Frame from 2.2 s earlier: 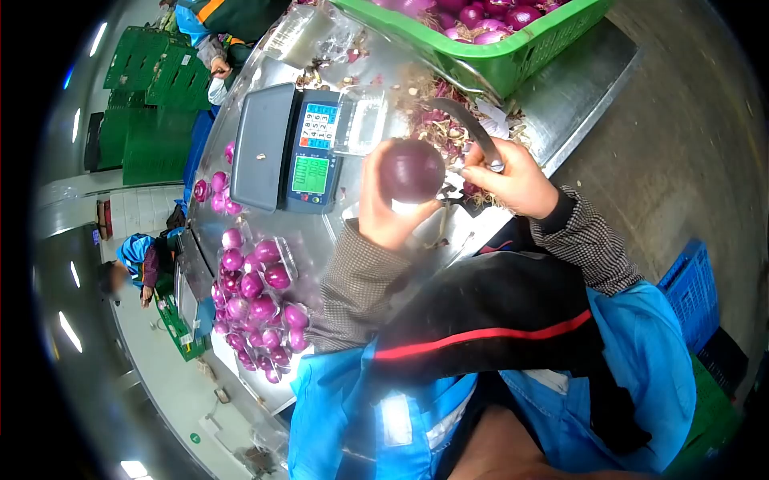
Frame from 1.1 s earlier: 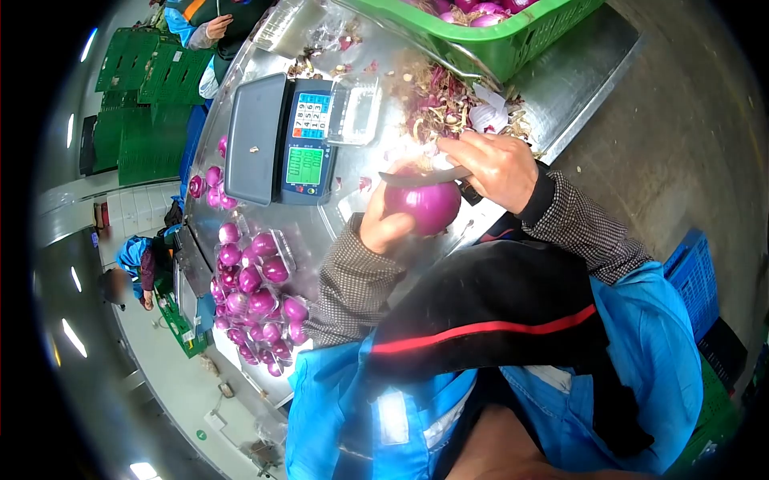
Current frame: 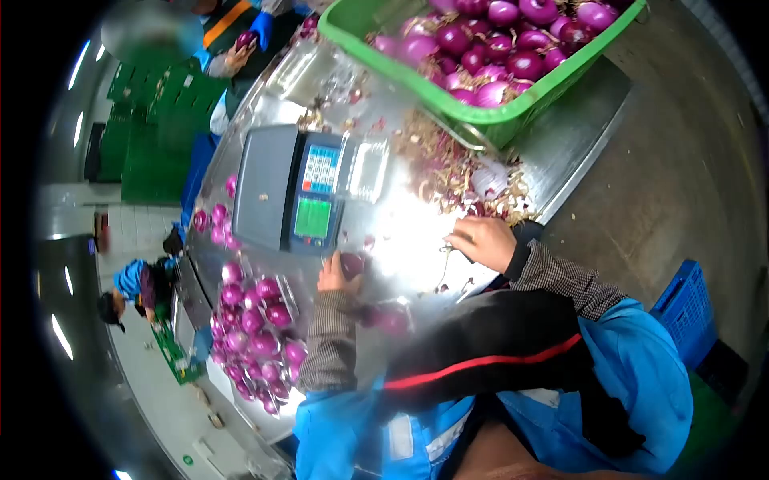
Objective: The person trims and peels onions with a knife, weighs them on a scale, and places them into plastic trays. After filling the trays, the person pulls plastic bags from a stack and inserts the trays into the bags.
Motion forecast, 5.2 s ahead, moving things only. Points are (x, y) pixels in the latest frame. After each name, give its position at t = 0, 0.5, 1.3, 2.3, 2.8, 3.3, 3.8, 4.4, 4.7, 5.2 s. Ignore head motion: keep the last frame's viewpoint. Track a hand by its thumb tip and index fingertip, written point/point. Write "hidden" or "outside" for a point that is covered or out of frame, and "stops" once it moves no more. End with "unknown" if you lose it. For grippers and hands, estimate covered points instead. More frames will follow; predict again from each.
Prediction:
curved knife: (449, 245) (484, 205) (505, 196) (434, 231) (466, 202) (457, 206) (444, 208) (438, 243) (454, 227) (413, 229)
large magenta onion: (493, 96) (493, 96) (488, 29) (406, 256) (423, 249) (419, 246) (414, 236) (417, 251) (420, 265) (427, 247)
left hand: (360, 278)/(336, 250) (468, 66)/(478, 33) (494, 52)/(478, 6) (410, 281)/(378, 220) (449, 281)/(397, 225) (436, 277)/(398, 216) (433, 256)/(386, 204) (424, 267)/(402, 220) (424, 286)/(415, 232) (401, 245)/(421, 234)
right hand: (452, 240)/(459, 236) (493, 208)/(500, 204) (515, 200)/(520, 196) (461, 236)/(443, 211) (455, 233)/(447, 204) (451, 232)/(449, 203) (441, 239)/(439, 201) (465, 245)/(447, 227) (474, 229)/(458, 212) (435, 269)/(419, 220)

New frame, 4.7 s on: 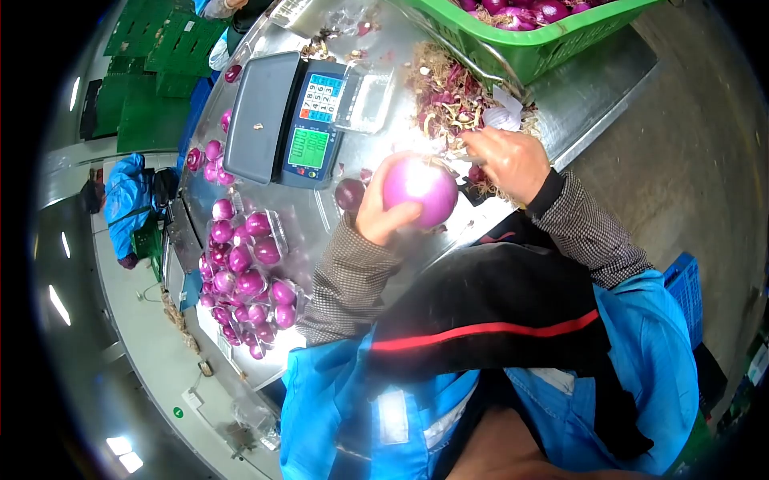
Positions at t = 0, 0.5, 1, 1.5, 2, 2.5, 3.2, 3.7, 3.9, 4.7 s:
curved knife: (461, 156) (415, 157) (377, 158) (380, 191) (329, 165) (319, 198) (341, 185) (346, 169) (357, 144) (362, 140)
dark purple onion: (350, 194) (350, 194) (350, 194) (350, 194) (336, 222) (196, 210) (194, 204) (199, 208) stops
large magenta onion: (421, 192) (430, 176) (379, 190) (356, 190) (339, 188) (184, 195) (203, 193) (207, 197) stops
clear plastic tray: (345, 198) (345, 198) (345, 198) (339, 206) (331, 214) (191, 204) (198, 199) (203, 204) stops
left hand: (423, 213)/(417, 155) (401, 170)/(423, 162) (338, 210)/(327, 191) (318, 199)/(317, 187) (307, 224)/(313, 220) (190, 229)/(193, 224) (203, 199)/(199, 201) (199, 182)/(196, 183) (224, 193)/(222, 185) (337, 146)/(366, 142)
right hand: (483, 161)/(467, 140) (437, 199)/(423, 143) (373, 191)/(380, 168) (383, 207)/(391, 195) (333, 189)/(334, 185) (322, 217)/(324, 217) (341, 199)/(345, 196) (343, 176)/(345, 165) (367, 155)/(366, 130) (375, 140)/(375, 134)

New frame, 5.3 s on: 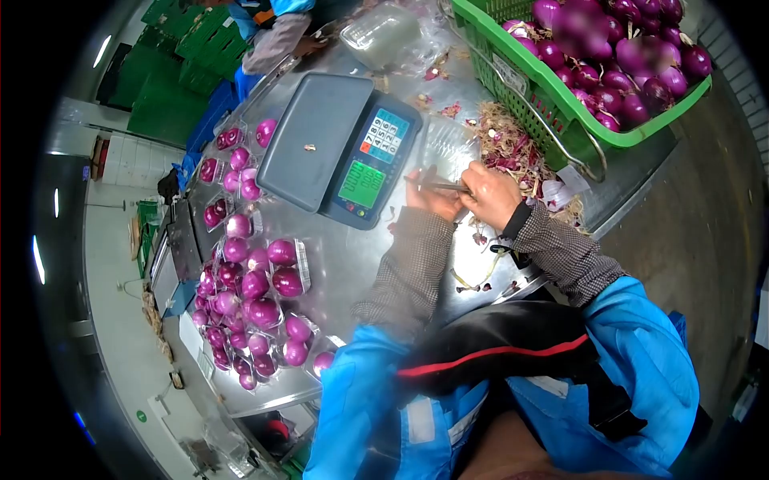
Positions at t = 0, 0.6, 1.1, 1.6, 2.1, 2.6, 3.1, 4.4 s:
curved knife: (454, 187) (472, 187) (458, 268) (500, 243) (541, 218) (573, 214) (577, 189) (559, 226)
clear plastic tray: (442, 166) (447, 166) (445, 231) (426, 222) (426, 222) (426, 222) hidden hidden
magenta onion with long dry stem: hidden hidden hidden (564, 49) (567, 32) (569, 15) (540, 193) (537, 229)
left hand: (415, 168)/(440, 162) (421, 164)/(447, 159) (373, 139)/(370, 139) (540, 39)/(532, 23) (547, 66)/(522, 41) (580, 13)/(559, 7) (553, 214)/(518, 156) (561, 253)/(525, 198)
right hand: (464, 195)/(470, 187) (481, 195)/(486, 185) (477, 253)/(477, 250) (482, 249)/(480, 237) (549, 202)/(542, 188) (572, 212)/(577, 194) (572, 209)/(560, 170) (573, 240)/(576, 216)

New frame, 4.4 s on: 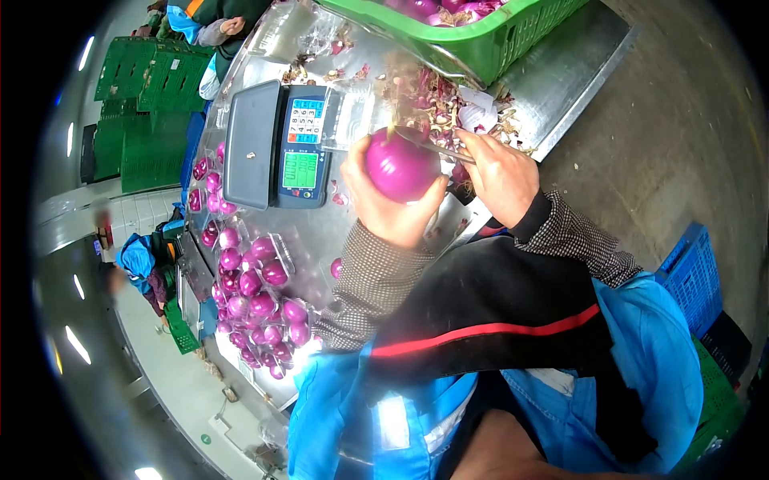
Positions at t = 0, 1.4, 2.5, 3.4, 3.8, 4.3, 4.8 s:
curved knife: (445, 151) (468, 177) (423, 158) (436, 151) (444, 148) (429, 156) (445, 145)
magenta onion with long dry stem: (402, 164) (413, 163) (409, 181) (403, 168) (402, 161) (410, 198) (423, 175)
left hand: (442, 180)/(368, 139) (432, 181)/(411, 130) (404, 196)/(395, 153) (433, 191)/(381, 140) (429, 188)/(378, 134) (377, 213)/(425, 163) (436, 187)/(404, 137)
right hand: (470, 162)/(462, 134) (450, 191)/(448, 191) (452, 159)/(440, 145) (460, 151)/(448, 131) (465, 150)/(453, 128) (452, 161)/(432, 143) (440, 157)/(442, 173)

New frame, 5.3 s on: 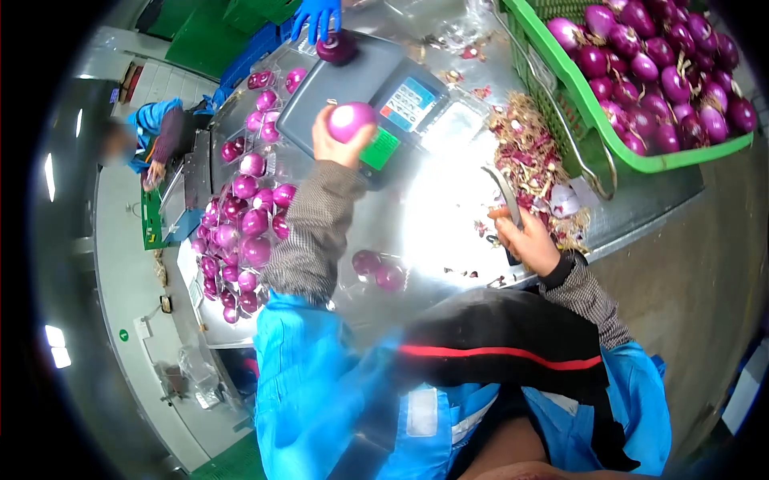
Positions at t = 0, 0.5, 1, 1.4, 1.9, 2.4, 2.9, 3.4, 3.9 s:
curved knife: (511, 202) (500, 203) (505, 214) (509, 219) (513, 231) (515, 236) (531, 223) (562, 213) (572, 220)
magenta onion with long dry stem: (352, 124) (402, 167) (319, 120) (321, 128) (323, 122) (462, 214) (420, 227) stops
left hand: (371, 128)/(333, 108) (416, 182)/(389, 146) (335, 120)/(301, 115) (316, 116)/(281, 109) (339, 131)/(309, 108) (467, 219)/(474, 195) (458, 160)/(461, 135) (550, 34)/(555, 17) (558, 37)/(555, 4)
right hand: (497, 222)/(492, 219) (489, 221)/(483, 223) (497, 233)/(495, 229) (501, 236)/(500, 232) (508, 248)/(508, 240) (512, 253)/(511, 242) (531, 236)/(532, 235) (571, 220)/(567, 216) (577, 229)/(577, 223)

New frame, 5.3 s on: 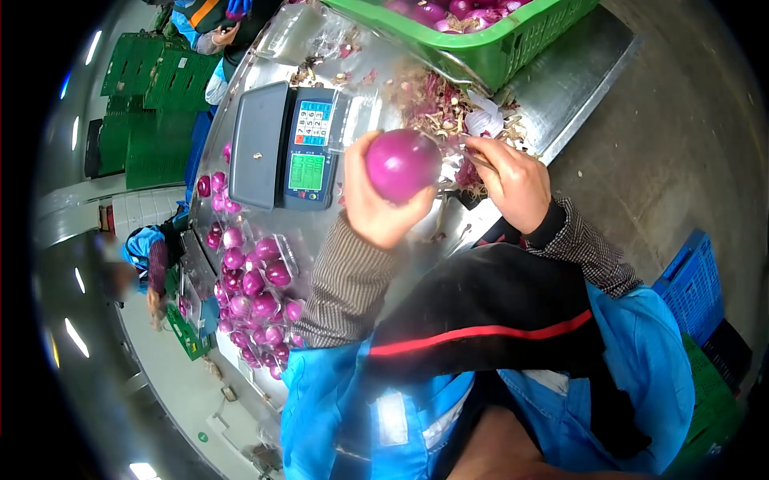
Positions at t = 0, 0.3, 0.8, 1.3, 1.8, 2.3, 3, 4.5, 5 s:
curved knife: (464, 154) (468, 123) (443, 171) (437, 179) (464, 149) (466, 122) (470, 139) (424, 156) (378, 174)
round magenta onion: (402, 166) (438, 163) (408, 181) (420, 196) (419, 177) (429, 177) (408, 167) (417, 194) (396, 187)
left hand: (428, 189)/(377, 137) (451, 197)/(413, 130) (425, 193)/(398, 154) (438, 211)/(421, 167) (442, 201)/(407, 149) (457, 195)/(410, 146) (445, 191)/(385, 146) (380, 186)/(422, 167) (343, 220)/(330, 210)
right hand: (477, 163)/(472, 137) (462, 143)/(440, 142) (464, 179)/(453, 154) (466, 174)/(449, 152) (475, 157)/(472, 144) (465, 130)/(473, 129) (482, 158)/(481, 148) (424, 170)/(426, 144) (385, 207)/(383, 166)

